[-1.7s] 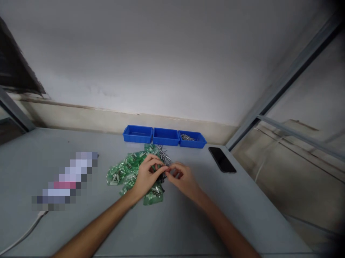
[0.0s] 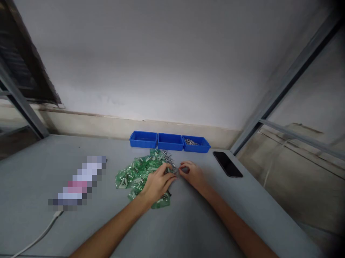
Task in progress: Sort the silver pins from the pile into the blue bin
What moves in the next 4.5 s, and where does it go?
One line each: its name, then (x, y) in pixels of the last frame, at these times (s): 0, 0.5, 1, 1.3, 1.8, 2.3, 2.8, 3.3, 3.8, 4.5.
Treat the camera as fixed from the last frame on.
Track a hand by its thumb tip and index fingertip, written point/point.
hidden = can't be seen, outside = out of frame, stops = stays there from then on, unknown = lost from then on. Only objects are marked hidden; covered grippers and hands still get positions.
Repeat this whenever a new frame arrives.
left hand: (174, 178)/(176, 177) (173, 174)/(170, 174) (174, 174)/(172, 174) (173, 171)/(172, 170) (171, 171)/(170, 169) (171, 173)/(169, 172) (174, 174)/(172, 174) (176, 176)/(175, 175) (174, 174)/(174, 173) (170, 171)/(169, 170)
right hand: (180, 170)/(179, 170) (179, 174)/(178, 173) (171, 181)/(170, 179) (176, 171)/(177, 171) (178, 169)/(176, 171) (176, 173)/(176, 172) (169, 180)/(169, 182) (178, 172)/(175, 171) (170, 180)/(170, 182) (174, 174)/(173, 174)

